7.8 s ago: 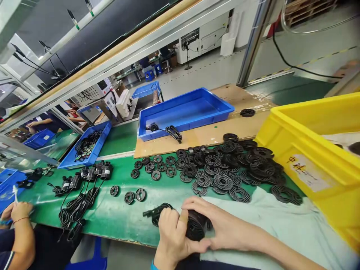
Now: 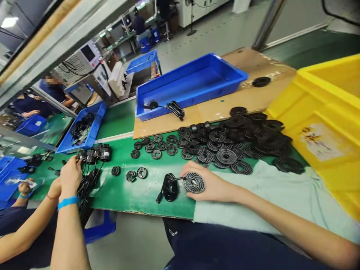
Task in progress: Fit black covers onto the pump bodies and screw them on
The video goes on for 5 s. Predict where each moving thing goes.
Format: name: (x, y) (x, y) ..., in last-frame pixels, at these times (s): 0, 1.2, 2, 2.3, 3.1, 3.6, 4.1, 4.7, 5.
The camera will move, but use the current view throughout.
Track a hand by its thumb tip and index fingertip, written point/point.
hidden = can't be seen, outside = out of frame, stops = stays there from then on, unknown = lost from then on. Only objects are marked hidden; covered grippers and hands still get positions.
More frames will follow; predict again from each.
black pump body with coiled cable: (193, 184) (190, 183) (195, 176) (192, 178) (191, 181) (191, 189) (231, 252) (191, 195) (193, 197)
yellow and black screwdriver: hidden (141, 197) (144, 180) (116, 168) (117, 173) stops
black round slotted cover: (194, 182) (186, 182) (280, 180) stops
left hand: (80, 161)/(79, 159) (137, 204)/(152, 191) (146, 181)/(148, 181) (124, 173)/(119, 169) (202, 192)/(185, 177) (207, 199)/(188, 178) (260, 262)/(247, 237) (207, 221)/(198, 189) (208, 221)/(199, 186)
right hand: (189, 193)/(181, 179) (187, 192)/(182, 180) (190, 185)/(186, 174) (184, 183)/(184, 173) (186, 186)/(185, 169) (207, 201)/(193, 172) (237, 235)/(213, 199) (214, 187)/(207, 190) (202, 193)/(206, 200)

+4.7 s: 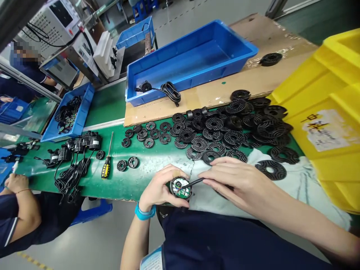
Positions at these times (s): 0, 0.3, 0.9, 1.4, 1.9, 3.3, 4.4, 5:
black pump body with coiled cable: (181, 187) (183, 189) (179, 192) (180, 191) (180, 192) (173, 187) (201, 192) (200, 191)
black round slotted cover: (133, 162) (133, 162) (133, 162) (133, 162) (133, 162) (133, 162) (133, 162) (133, 174)
left hand: (195, 213)/(188, 180) (196, 212)/(190, 177) (185, 206)/(188, 182) (185, 204)/(188, 182) (187, 204)/(190, 181) (187, 199)/(178, 178) (138, 167)/(126, 158) (133, 180)/(133, 162)
right hand: (206, 180)/(198, 182) (192, 187)/(196, 192) (191, 187)/(188, 190) (191, 185)/(190, 189) (191, 185)/(187, 191) (181, 183)/(178, 188) (216, 191)/(215, 190) (213, 191)/(213, 192)

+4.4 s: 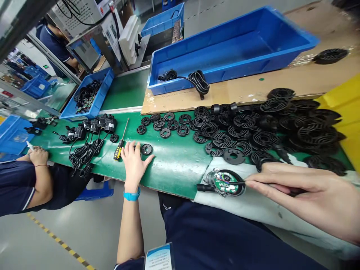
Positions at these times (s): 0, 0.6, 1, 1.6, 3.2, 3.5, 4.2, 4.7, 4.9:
black round slotted cover: (146, 149) (152, 156) (163, 160) (169, 153) (167, 100) stops
black round slotted cover: (135, 151) (135, 151) (135, 151) (135, 151) (136, 152) (179, 170) (209, 167) (213, 179) (214, 183)
left hand: (152, 154)/(141, 143) (152, 161)/(151, 146) (167, 168)/(156, 153) (175, 158)/(168, 150) (136, 156)/(138, 146) (180, 173)/(174, 153) (220, 175)/(211, 151) (228, 194)/(215, 170) (230, 199)/(214, 171)
right hand: (249, 183)/(244, 185) (248, 182)/(241, 186) (247, 181)/(241, 184) (248, 180)/(249, 188) (246, 175)/(243, 181) (249, 179)/(243, 186) (252, 185)/(244, 189) stops

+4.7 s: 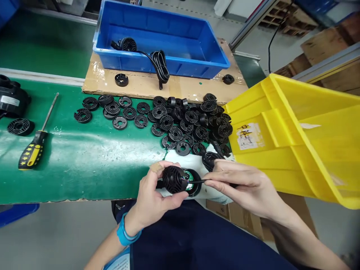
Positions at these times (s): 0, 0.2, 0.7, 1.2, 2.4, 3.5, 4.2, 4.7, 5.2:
black pump body with coiled cable: (190, 183) (189, 185) (194, 189) (197, 186) (194, 182) (195, 184) (185, 181) (202, 183) (215, 170)
black round slotted cover: (175, 179) (176, 185) (198, 186) (218, 184) (211, 182) (220, 183) (206, 181) hidden hidden
left hand: (188, 194)/(176, 168) (190, 199)/(176, 170) (200, 193)/(202, 172) (204, 190)/(199, 175) (203, 186)/(204, 165) (199, 185)/(200, 165) (200, 191)/(193, 164) (228, 194)/(223, 140) unknown
right hand: (206, 180)/(198, 183) (205, 181)/(197, 183) (207, 179)/(201, 183) (212, 178)/(204, 184) (221, 178)/(210, 183) (202, 175)/(201, 168) (204, 194)/(189, 184) (209, 194)/(200, 185) (213, 186)/(201, 184)

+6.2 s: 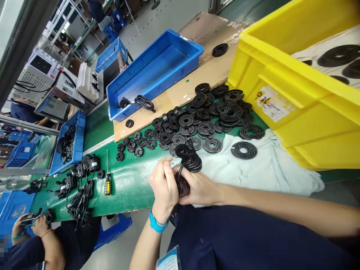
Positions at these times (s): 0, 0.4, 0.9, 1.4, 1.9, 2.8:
black pump body with coiled cable: (182, 185) (185, 155) (192, 184) (193, 192) (194, 186) (188, 180)
black round slotted cover: (180, 182) (184, 153) (192, 181) (193, 187) (194, 178) (187, 174)
left hand: (167, 161)/(174, 159) (187, 196)/(193, 180) (175, 172)/(179, 164) (204, 194)/(192, 163) (197, 194)/(199, 175) (183, 182)/(183, 169)
right hand: (178, 194)/(173, 176) (173, 168)/(174, 148) (184, 191)/(182, 175) (191, 210)/(177, 182) (192, 206)/(174, 180) (188, 193)/(174, 176)

